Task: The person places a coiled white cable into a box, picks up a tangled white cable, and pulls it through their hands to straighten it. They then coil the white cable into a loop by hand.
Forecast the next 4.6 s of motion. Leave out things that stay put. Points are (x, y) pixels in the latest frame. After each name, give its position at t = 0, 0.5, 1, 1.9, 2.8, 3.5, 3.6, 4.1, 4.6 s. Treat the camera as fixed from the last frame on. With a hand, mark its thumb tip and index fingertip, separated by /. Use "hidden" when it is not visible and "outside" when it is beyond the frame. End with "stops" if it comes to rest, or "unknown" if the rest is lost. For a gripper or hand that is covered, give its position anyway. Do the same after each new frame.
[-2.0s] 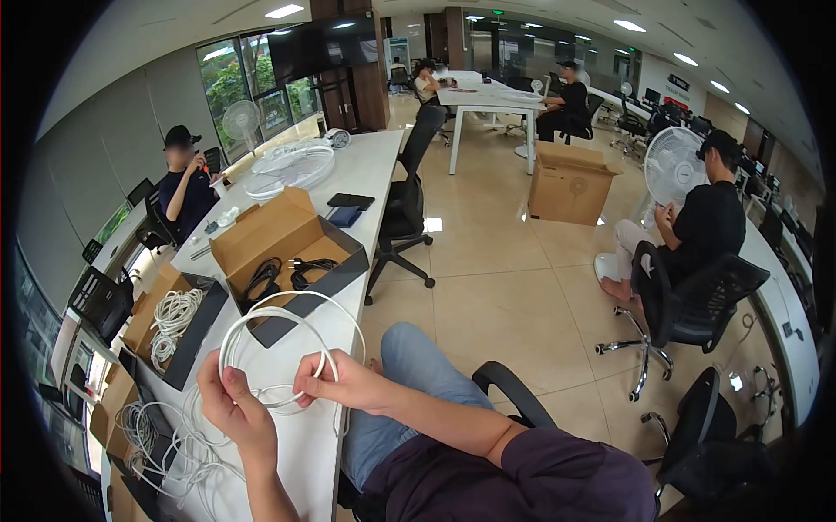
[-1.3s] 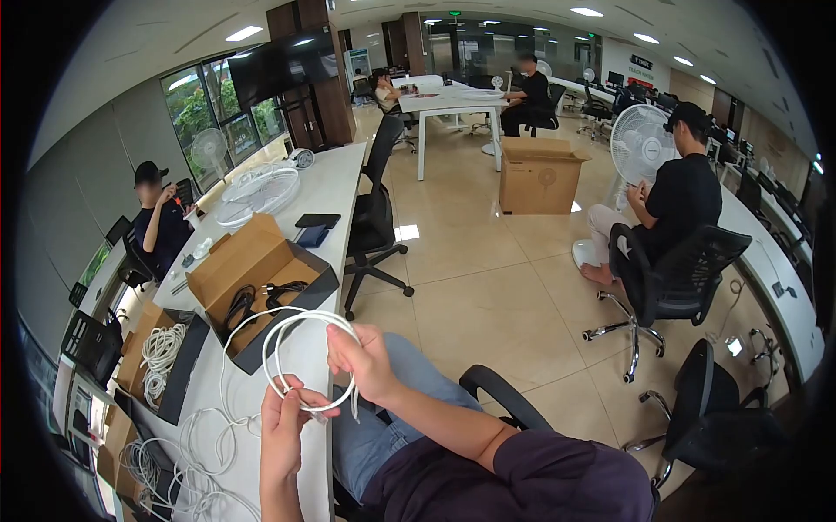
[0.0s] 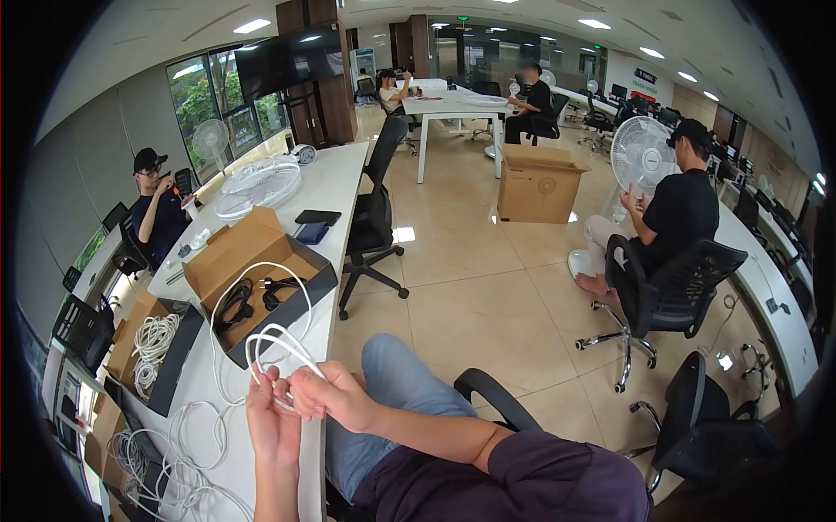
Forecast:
white cable: (282, 363) (281, 384) (280, 394) (276, 405) (230, 378) (256, 370) (267, 368) (266, 390) (287, 354)
left hand: (255, 372)/(269, 374) (234, 376)/(256, 380) (257, 385)/(266, 373) (259, 391)/(272, 417) (174, 380)/(200, 395) (218, 378)/(240, 382) (233, 375)/(253, 378) (254, 372)/(281, 377) (282, 369)/(295, 360)
right hand: (301, 372)/(315, 404) (303, 373)/(303, 384) (297, 373)/(304, 393) (302, 365)/(288, 366) (281, 347)/(262, 351) (286, 335)/(275, 331) (289, 328)/(279, 329) (258, 427)/(253, 420) (311, 315)/(303, 314)

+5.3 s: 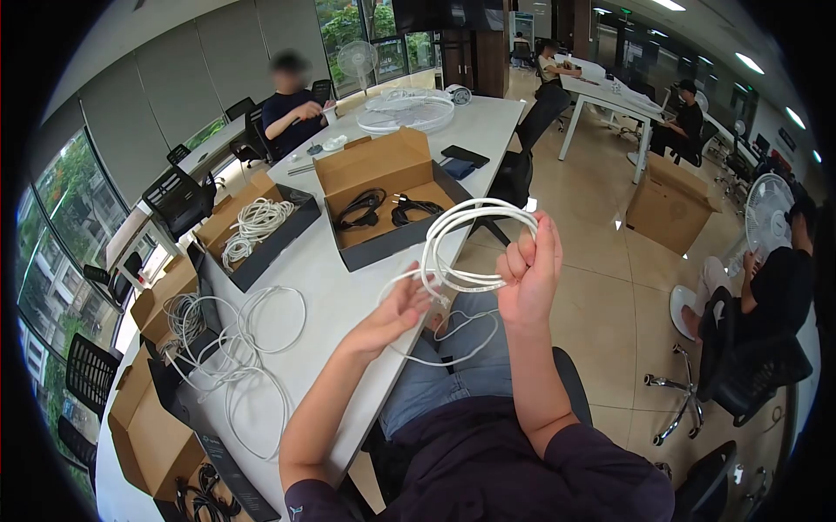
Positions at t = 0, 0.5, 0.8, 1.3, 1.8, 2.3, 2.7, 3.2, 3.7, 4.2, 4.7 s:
white cable: (478, 245) (436, 268) (412, 277) (404, 284) (399, 290) (335, 261) (293, 239) (304, 234) (394, 311) (360, 262) (283, 232)
left hand: (417, 312)/(422, 264) (397, 279)/(390, 270) (374, 268)/(387, 283) (400, 281)/(397, 297) (406, 294)/(397, 296) (328, 249)/(323, 261) (293, 242)/(289, 254) (310, 247)/(306, 252) (351, 265)/(360, 295) (296, 243)/(315, 255) (231, 262)/(253, 245)
right hand: (547, 220)/(530, 217) (500, 231)/(485, 231) (462, 242)/(446, 243) (397, 327)/(385, 306) (434, 305)/(383, 302) (380, 434)/(366, 441) (422, 442)/(397, 436) (520, 295)/(520, 286) (538, 257)/(537, 252) (458, 313)/(440, 301) (406, 351)/(412, 310)

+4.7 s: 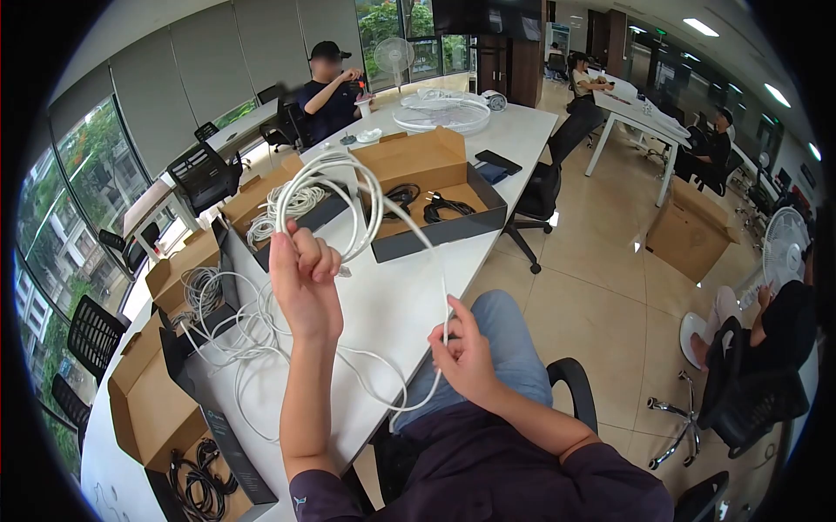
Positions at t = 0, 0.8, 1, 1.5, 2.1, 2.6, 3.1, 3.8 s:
white cable: (330, 211) (379, 238) (386, 234) (397, 236) (454, 259) (464, 299) (477, 289) (464, 313)
left hand: (276, 234)/(301, 220) (357, 240)/(368, 240) (363, 254)/(374, 245) (408, 278)/(410, 249) (441, 293)/(452, 279) (459, 296)/(484, 296) (471, 306)/(474, 312) (441, 299)/(441, 309)
right hand: (435, 343)/(445, 304) (431, 362)/(429, 314) (427, 365)/(420, 329) (432, 382)/(420, 377) (455, 367)/(453, 360) (494, 249)/(468, 232) (564, 229)/(534, 214) (618, 220)/(613, 206)

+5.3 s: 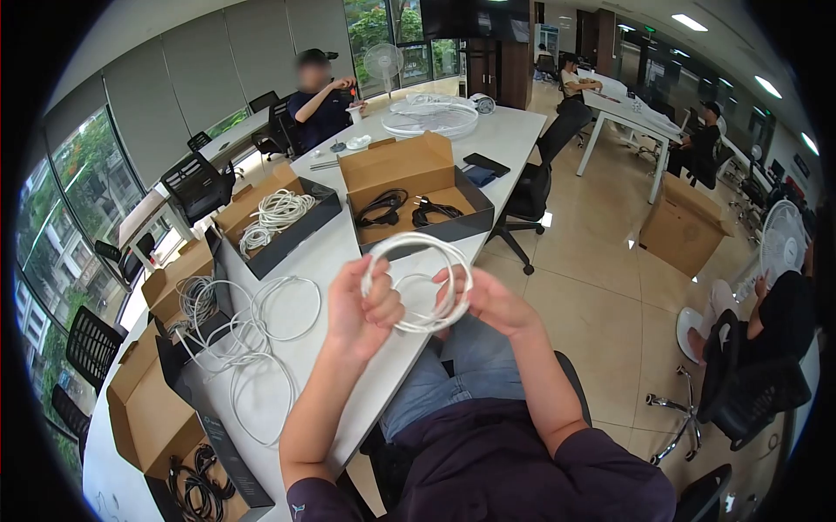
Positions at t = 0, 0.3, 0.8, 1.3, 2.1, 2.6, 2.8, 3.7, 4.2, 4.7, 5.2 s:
white cable: (418, 282) (378, 267) (404, 297) (363, 249) (348, 251) (456, 295) (461, 288) (364, 241) (424, 264) (467, 308) (477, 326)
left hand: (365, 257)/(378, 275) (314, 242)/(332, 258) (355, 263)/(360, 288) (309, 234)/(330, 236) (318, 248)/(337, 246) (435, 287)/(455, 310) (438, 287)/(450, 309) (351, 255)/(367, 251) (426, 277)/(435, 284) (421, 279)/(441, 312) (447, 304)/(442, 329)
right hand: (464, 293)/(438, 279) (430, 319)/(424, 319) (533, 248)/(535, 250) (457, 310)/(462, 282) (422, 350)/(413, 337) (484, 267)/(482, 262) (488, 259)/(489, 257) (415, 383)/(414, 360) (460, 345)/(461, 339) (527, 268)/(506, 260) (492, 292)/(475, 261)

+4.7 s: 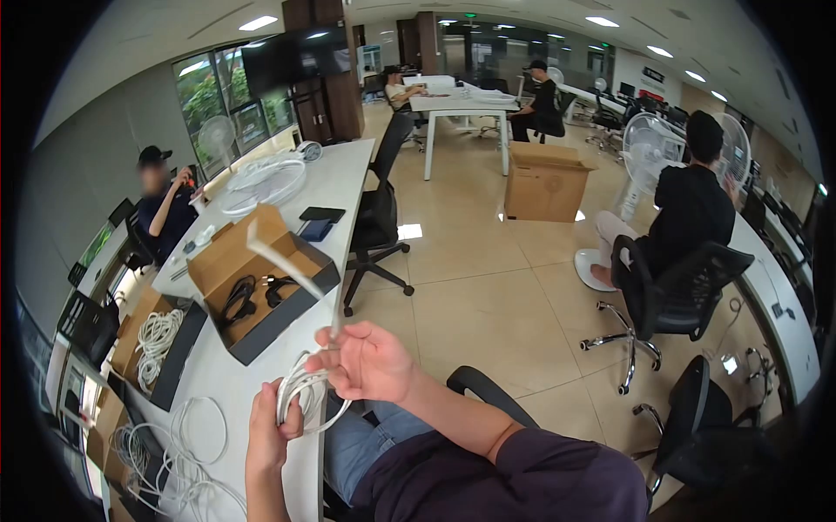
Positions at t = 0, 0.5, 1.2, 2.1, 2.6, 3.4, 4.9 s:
white cable: (311, 391) (330, 403) (245, 367) (271, 373) (300, 383) (318, 385) (309, 386)
left hand: (262, 381)/(298, 399) (288, 398)/(300, 418) (188, 378)/(217, 388) (216, 367)/(239, 382) (255, 384)/(281, 405) (293, 374)/(298, 388) (256, 365)/(276, 389)
right hand: (348, 332)/(321, 336) (330, 366)/(302, 342) (332, 397)/(313, 366) (328, 398)/(304, 392) (323, 391)/(332, 363) (332, 381)/(326, 378) (334, 389)/(312, 367)

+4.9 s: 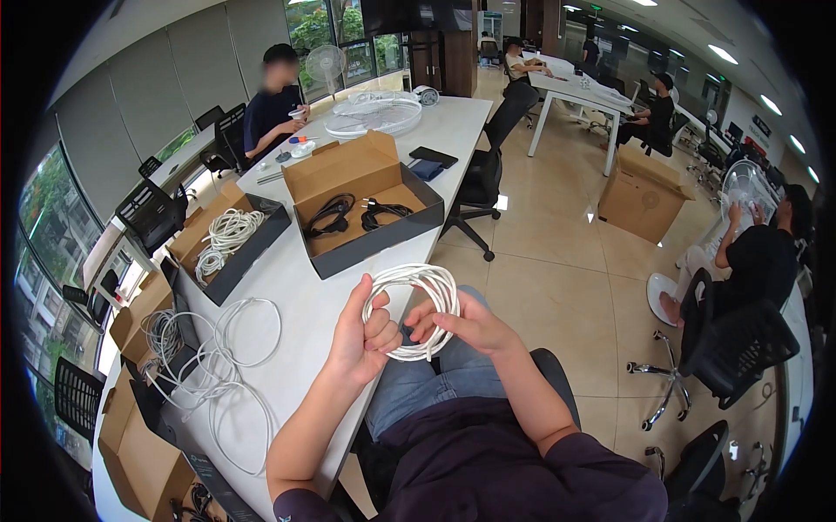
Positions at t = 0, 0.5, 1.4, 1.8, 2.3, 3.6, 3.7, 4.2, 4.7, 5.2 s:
white cable: (410, 312) (412, 311) (410, 308) (408, 308) (411, 306) (427, 323) (428, 323) (410, 322) (456, 357) (400, 305)
left hand: (360, 276)/(375, 306) (367, 279)/(381, 310) (364, 279)/(377, 310) (359, 277)/(374, 309) (357, 277)/(371, 312) (391, 300)/(407, 337) (390, 299)/(405, 338) (353, 281)/(367, 316) (431, 320)/(438, 344) (370, 283)/(378, 304)
right hand: (436, 322)/(415, 295) (417, 332)/(415, 291) (432, 299)/(424, 307) (434, 298)/(416, 285) (459, 279)/(446, 279) (420, 312)/(409, 304) (421, 314)/(408, 310) (462, 333)/(428, 317) (546, 256)/(555, 262) (475, 349)/(469, 363)

